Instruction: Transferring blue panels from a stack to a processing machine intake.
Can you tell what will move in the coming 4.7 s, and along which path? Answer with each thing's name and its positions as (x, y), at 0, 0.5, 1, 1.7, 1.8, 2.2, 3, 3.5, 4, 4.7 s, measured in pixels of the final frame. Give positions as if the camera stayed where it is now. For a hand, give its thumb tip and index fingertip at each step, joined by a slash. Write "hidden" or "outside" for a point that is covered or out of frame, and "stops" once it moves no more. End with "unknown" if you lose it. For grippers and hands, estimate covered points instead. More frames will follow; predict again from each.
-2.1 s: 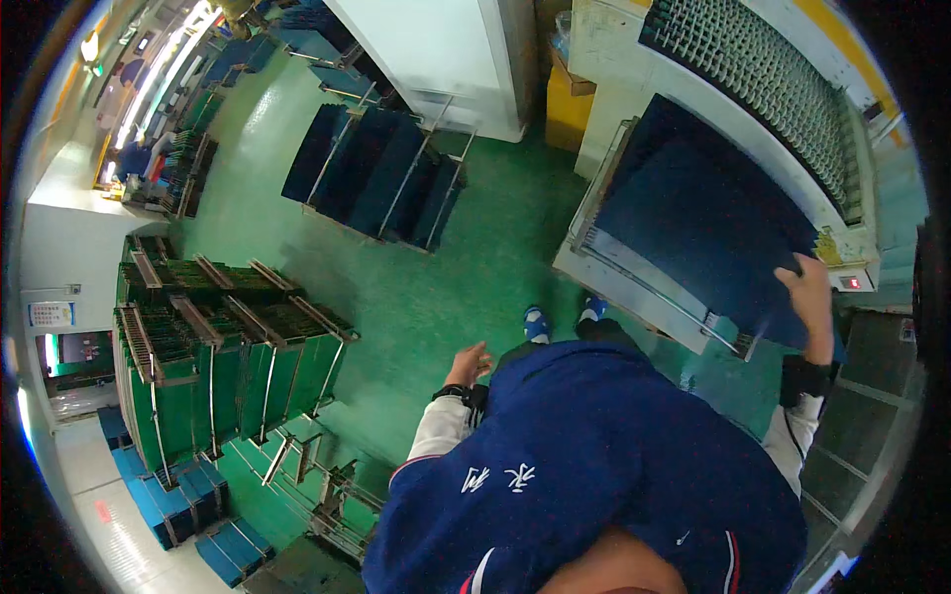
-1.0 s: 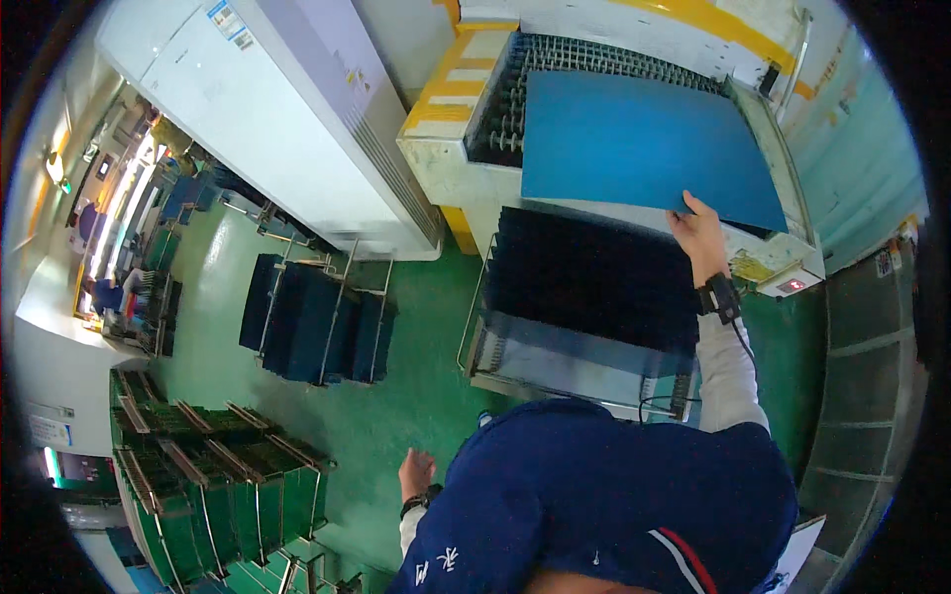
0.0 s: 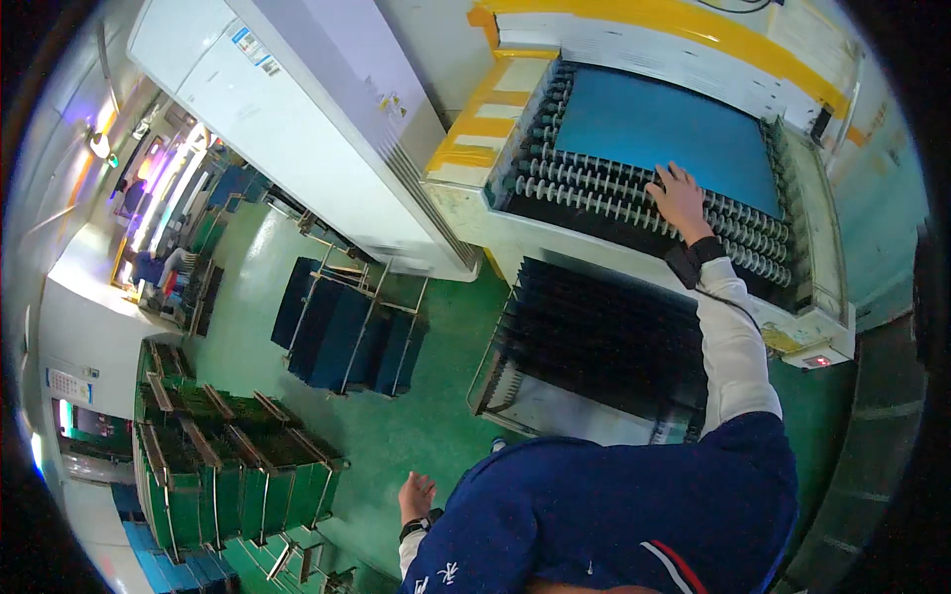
blue panel: hidden hidden (569, 404) (572, 392) (570, 392) (576, 384) (670, 238) (663, 217) (659, 207) (628, 195)
left hand: (409, 473)/(417, 473) (435, 487)/(429, 486) (418, 459)/(426, 460) (410, 471)/(418, 473) (410, 469)/(418, 471) (413, 458)/(420, 459) (426, 443)/(432, 444) (420, 444)/(427, 447) stops
right hand: (650, 187)/(661, 166) (654, 175)/(662, 157) (589, 396)/(590, 380) (609, 391)/(622, 375) (610, 399)/(622, 383) (659, 397)/(676, 374) (743, 312)/(741, 304) (692, 289)/(684, 295) (693, 271)/(688, 280) (601, 381)/(604, 375)

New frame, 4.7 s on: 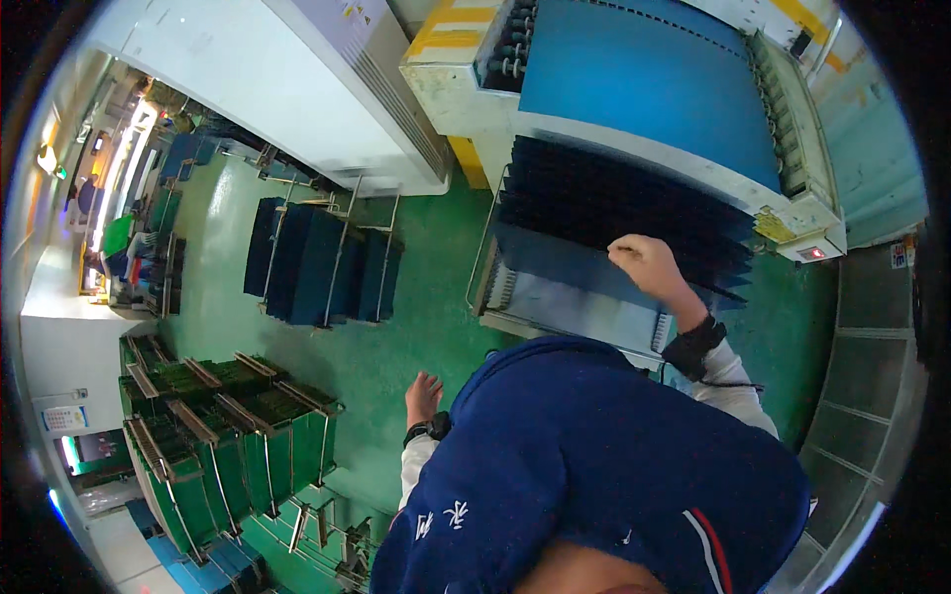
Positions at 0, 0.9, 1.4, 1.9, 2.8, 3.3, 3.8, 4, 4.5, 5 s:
left hand: (418, 373)/(426, 372) (415, 396)/(422, 396) (447, 457)/(452, 441) (431, 507)/(425, 443) (436, 506)/(427, 438) (433, 499)/(429, 431) stops
right hand: (614, 257)/(614, 252) (626, 270)/(634, 257) (629, 254)/(638, 238) (636, 245)/(643, 230) (629, 242)/(641, 221) stops

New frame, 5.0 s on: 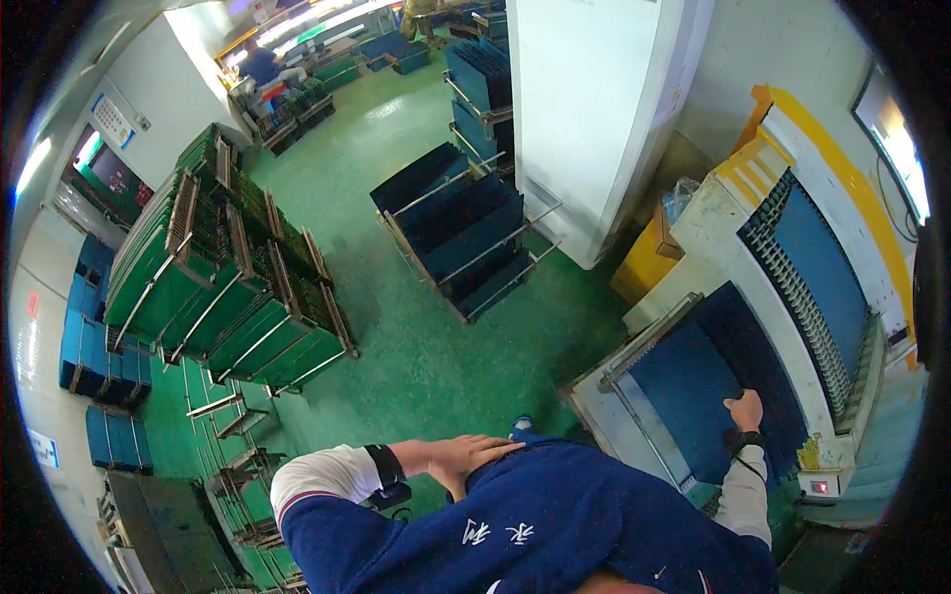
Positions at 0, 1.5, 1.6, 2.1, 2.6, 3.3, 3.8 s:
blue panel: (691, 391) (698, 403) (697, 402) (705, 420) (801, 353) (788, 358) (794, 341)
right hand: (726, 403)/(741, 400) (722, 402)/(724, 402) (721, 402)/(723, 401) (719, 402)/(721, 400) (819, 430)/(824, 422) (777, 418)/(776, 416) (782, 395)/(780, 395)

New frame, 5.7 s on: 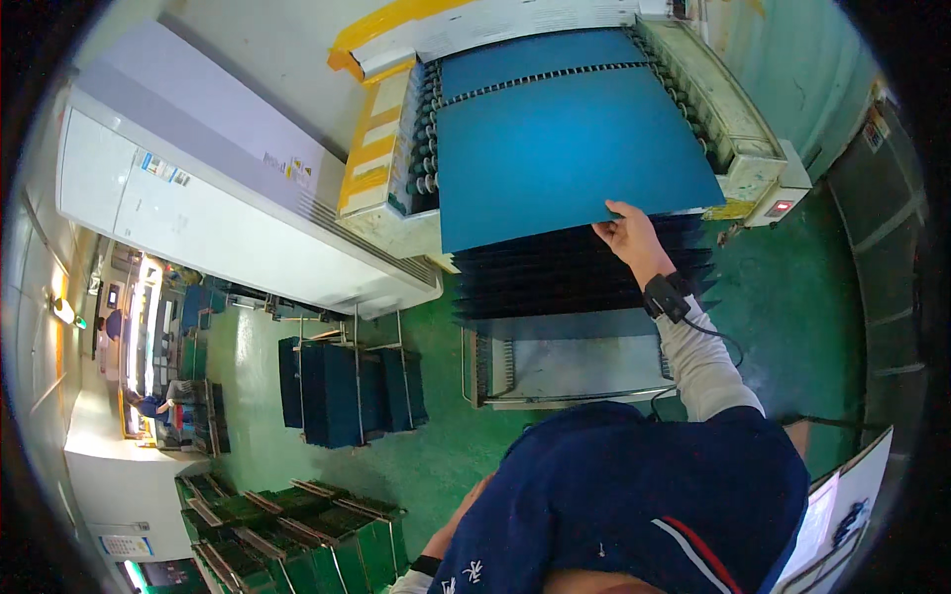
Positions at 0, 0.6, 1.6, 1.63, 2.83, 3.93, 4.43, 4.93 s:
blue panel: (568, 154) (561, 164) (385, 175) stops
right hand: (608, 202)/(609, 202) (598, 211)/(588, 220) (595, 315)/(601, 307) (596, 314)/(602, 305) (599, 305)/(606, 280) stops

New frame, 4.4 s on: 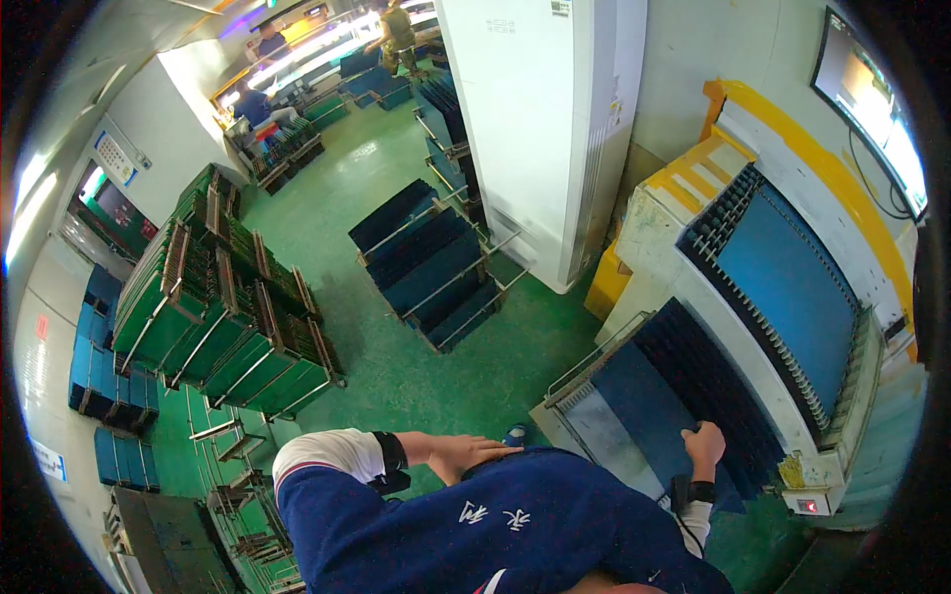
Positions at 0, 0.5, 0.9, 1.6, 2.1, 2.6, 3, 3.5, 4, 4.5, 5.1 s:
blue panel: (654, 411) (654, 411) (652, 410) (652, 411) (652, 411) (652, 411) (653, 411) (653, 410) (652, 411) (661, 419) (777, 372)

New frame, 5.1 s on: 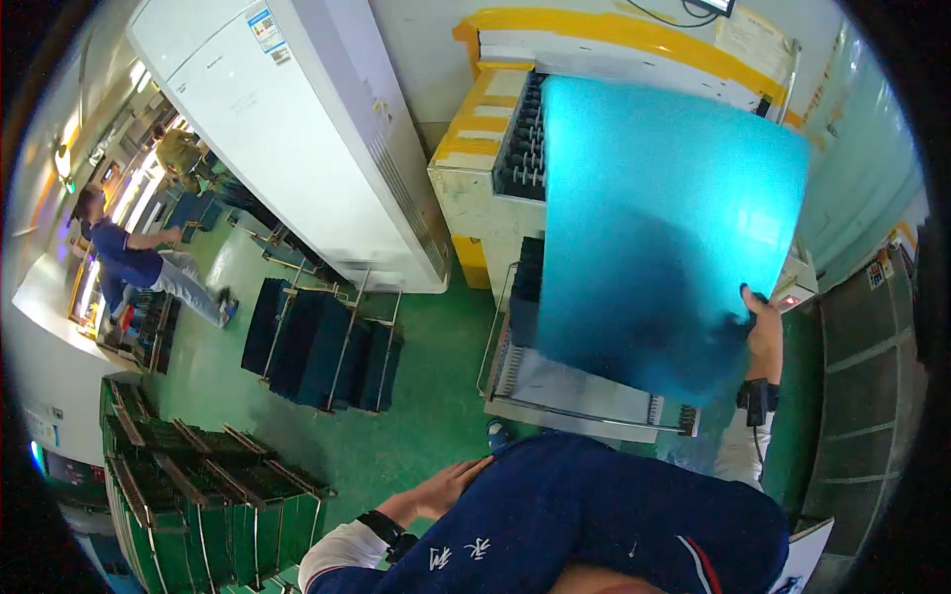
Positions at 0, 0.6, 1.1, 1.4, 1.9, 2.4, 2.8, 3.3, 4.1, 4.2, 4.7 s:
blue panel: (666, 230) (652, 215) (648, 209) (646, 205) (646, 201) (646, 195) (645, 191) (639, 182) stops
left hand: (477, 512)/(488, 456) (477, 498)/(484, 455) (476, 492)/(482, 451) stops
right hand: (744, 291)/(739, 288) (679, 280)/(678, 277) (667, 268)/(665, 271) (663, 263)/(661, 266) (662, 257)/(662, 261) (659, 255)/(660, 258) (658, 250)/(659, 252) (624, 296)/(621, 300) (618, 335)/(625, 329) (620, 338)/(627, 332) (621, 330)/(629, 321)

